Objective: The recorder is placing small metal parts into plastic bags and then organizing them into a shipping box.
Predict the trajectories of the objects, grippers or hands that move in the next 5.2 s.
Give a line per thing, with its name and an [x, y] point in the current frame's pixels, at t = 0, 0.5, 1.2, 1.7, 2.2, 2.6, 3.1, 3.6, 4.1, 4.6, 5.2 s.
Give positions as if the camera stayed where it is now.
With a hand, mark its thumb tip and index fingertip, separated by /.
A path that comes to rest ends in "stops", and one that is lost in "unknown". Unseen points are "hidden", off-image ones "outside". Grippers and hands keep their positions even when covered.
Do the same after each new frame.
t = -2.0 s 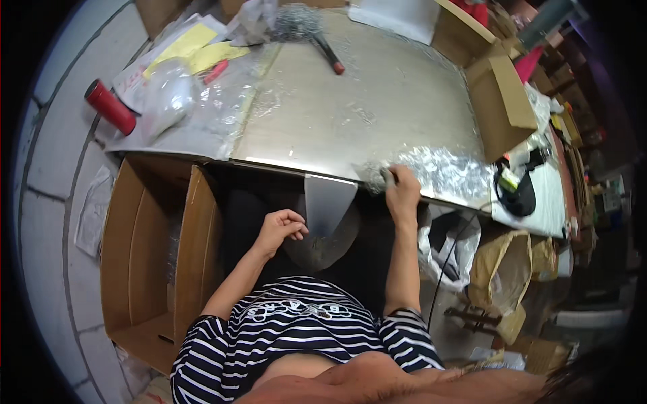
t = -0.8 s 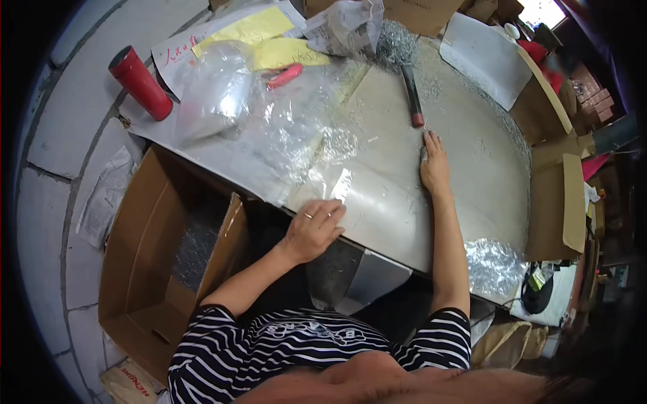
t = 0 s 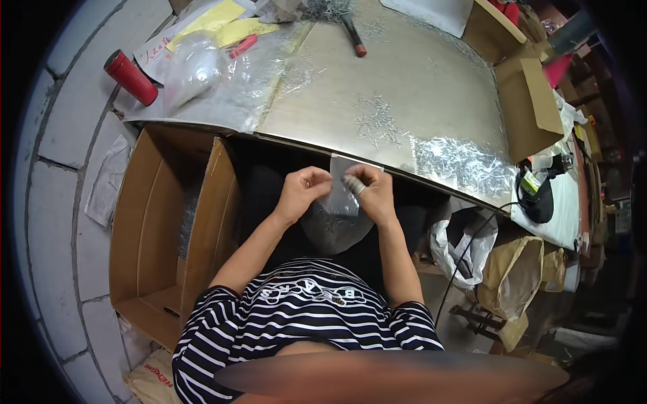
small clear plastic bag: [340, 194] [337, 230] [337, 216] [344, 223] [338, 227] [335, 231] [338, 225] [369, 150] [411, 153] hidden hidden
handful of small metal pins: [378, 119] [378, 119] [349, 155] hidden hidden hidden hidden hidden hidden hidden hidden
left hand: [328, 183]/[330, 178] [326, 224]/[323, 219] [318, 188]/[334, 205] [336, 220]/[343, 217] [339, 233]/[342, 221] [338, 242]/[344, 229] [342, 223]/[347, 215] [329, 213]/[337, 213] [325, 202]/[332, 201] [308, 82]/[297, 78] [291, 83]/[288, 84]
right hand: [343, 180]/[344, 176] [350, 233]/[350, 228] [353, 150]/[349, 131] [375, 145]/[377, 127] [347, 220]/[337, 211] [345, 218]/[340, 210] [345, 215]/[347, 205] [375, 143]/[380, 146] [425, 153]/[425, 147] [343, 89]/[334, 78] [286, 49]/[284, 37]

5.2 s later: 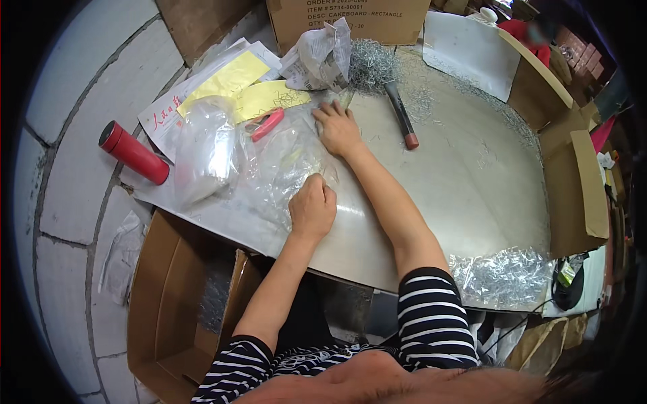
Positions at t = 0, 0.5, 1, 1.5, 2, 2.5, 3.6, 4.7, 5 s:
small clear plastic bag: [308, 177] [319, 190] [341, 258] [366, 322] [375, 338] [374, 335] [369, 335] [355, 362] [354, 352]
handful of small metal pins: [329, 102] [346, 114] [392, 181] [406, 223] stops
left hand: [326, 187]/[322, 188] [339, 215]/[321, 187] [334, 272]/[335, 255] [364, 308]/[363, 305] [367, 327]/[367, 324] [359, 318]/[365, 313] [364, 323]/[364, 325] [360, 353]/[362, 351] [354, 345]/[353, 341]
right hand: [317, 128]/[315, 110] [339, 125]/[340, 110] [385, 207]/[383, 182] [363, 322]/[367, 309] [384, 333]/[380, 318] [394, 331]/[393, 328] [381, 325]/[382, 322] [370, 358]/[369, 352] [372, 352]/[372, 349]

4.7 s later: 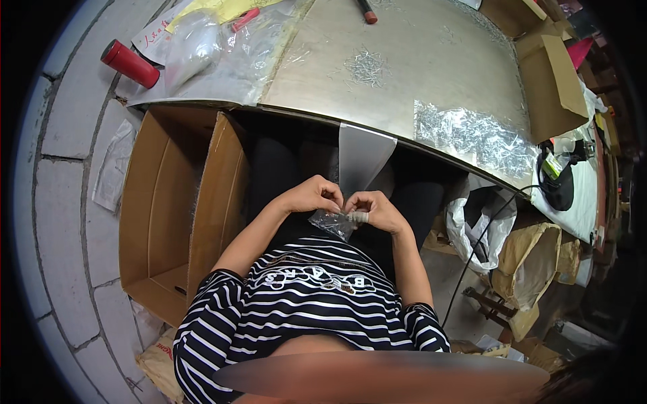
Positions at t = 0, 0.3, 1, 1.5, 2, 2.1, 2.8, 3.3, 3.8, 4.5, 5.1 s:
small clear plastic bag: [333, 222] [334, 220] [351, 189] [352, 191] [348, 197] [346, 192] [344, 181] [338, 172] [352, 107] [313, 154] [310, 154]
left hand: [337, 211]/[340, 209] [333, 210]/[332, 206] [351, 172]/[352, 170] [327, 160]/[353, 177] [350, 201]/[353, 189] [350, 197]/[353, 187] [334, 161]/[344, 166] [331, 169]/[331, 168] [311, 161]/[318, 165] [309, 149]/[311, 144] [303, 149]/[307, 144]
right hand: [348, 216]/[347, 210] [353, 218]/[352, 217] [364, 75]/[363, 56] [396, 157]/[388, 140] [359, 202]/[350, 189] [357, 199]/[349, 187] [357, 179]/[356, 177] [348, 161]/[347, 157] [357, 110]/[362, 110] [328, 128]/[326, 128] [324, 140]/[327, 143]

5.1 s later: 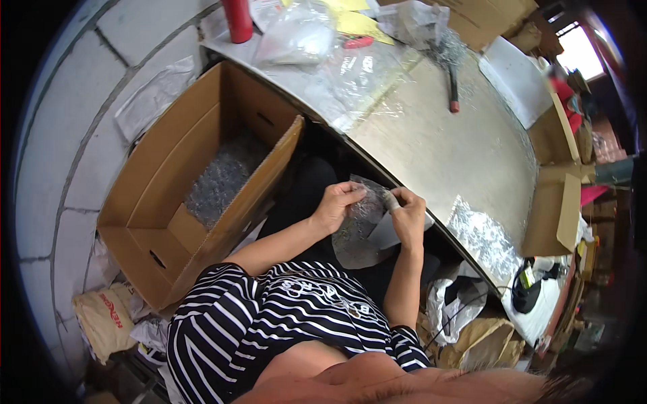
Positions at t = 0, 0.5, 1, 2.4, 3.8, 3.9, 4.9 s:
small clear plastic bag: [367, 200] [359, 200] [422, 183] hidden hidden hidden hidden
stack of filled clear bags: [474, 229] [474, 229] [474, 229] [472, 226] [460, 207] [460, 207] [467, 199]
left hand: [363, 192]/[366, 189] [369, 201]/[371, 193] [370, 223]/[368, 227] [442, 209]/[446, 185] [453, 217]/[454, 183] [453, 217]/[454, 183] [309, 214]/[317, 199]
right hand: [387, 195]/[387, 198] [377, 193]/[375, 196] [431, 182]/[431, 184] [495, 246]/[495, 248] [473, 198]/[468, 191] [472, 197]/[467, 191] [460, 205]/[471, 189]

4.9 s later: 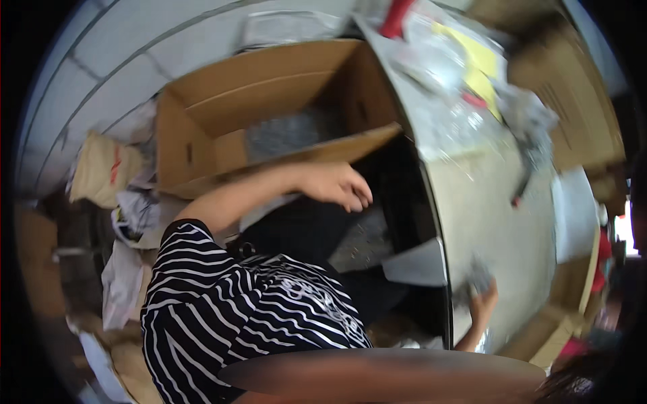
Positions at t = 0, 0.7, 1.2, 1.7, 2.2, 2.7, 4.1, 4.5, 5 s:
stack of filled clear bags: [478, 280] [246, 118] [245, 162] [246, 164] [249, 177] [246, 180] [244, 183] [237, 180] hidden
left hand: [354, 204]/[366, 197] [229, 152]/[228, 155] [241, 172]/[244, 167] [235, 182]/[235, 169] [234, 184]/[231, 177] [230, 197]/[229, 194] [233, 205]/[235, 208] [240, 207]/[238, 208] [242, 153]/[244, 153]
right hand: [470, 281]/[486, 273] [254, 132]/[255, 128] [244, 175]/[251, 160] [254, 149]/[257, 145] [310, 105]/[305, 96] [321, 137]/[318, 126] [318, 131]/[316, 121] [315, 133]/[313, 122] [334, 176]/[338, 155]

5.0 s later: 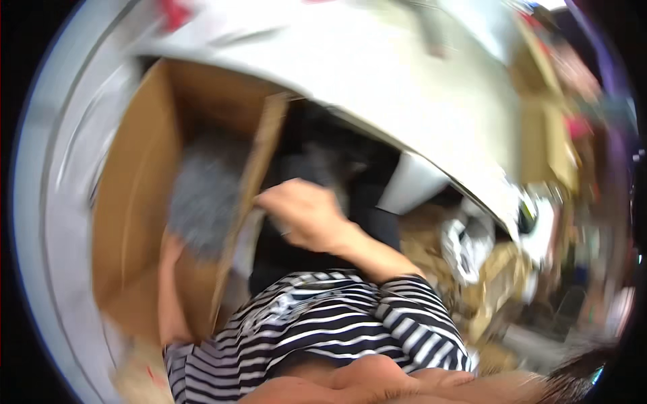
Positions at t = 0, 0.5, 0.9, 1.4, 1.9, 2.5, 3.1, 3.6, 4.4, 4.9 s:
stack of filled clear bags: hidden [516, 197] [503, 192] [499, 191] [500, 192] [497, 182] [494, 152] [154, 213] [203, 259] [206, 247]
left hand: [183, 239]/[183, 235] [331, 142]/[331, 134] [484, 185]/[490, 160] [486, 200]/[495, 176] [487, 197]/[495, 175] [485, 189]/[490, 171] [418, 166]/[417, 155] [139, 223]/[141, 221] [203, 269]/[208, 269] [200, 260]/[204, 259]
right hand: [283, 214]/[267, 199] [498, 212]/[502, 209] [509, 199]/[506, 198] [504, 191]/[501, 187] [502, 176]/[499, 176] [495, 180]/[500, 175] [487, 147]/[489, 138] [166, 187]/[155, 173] [209, 263]/[209, 258] [181, 194]/[180, 191]

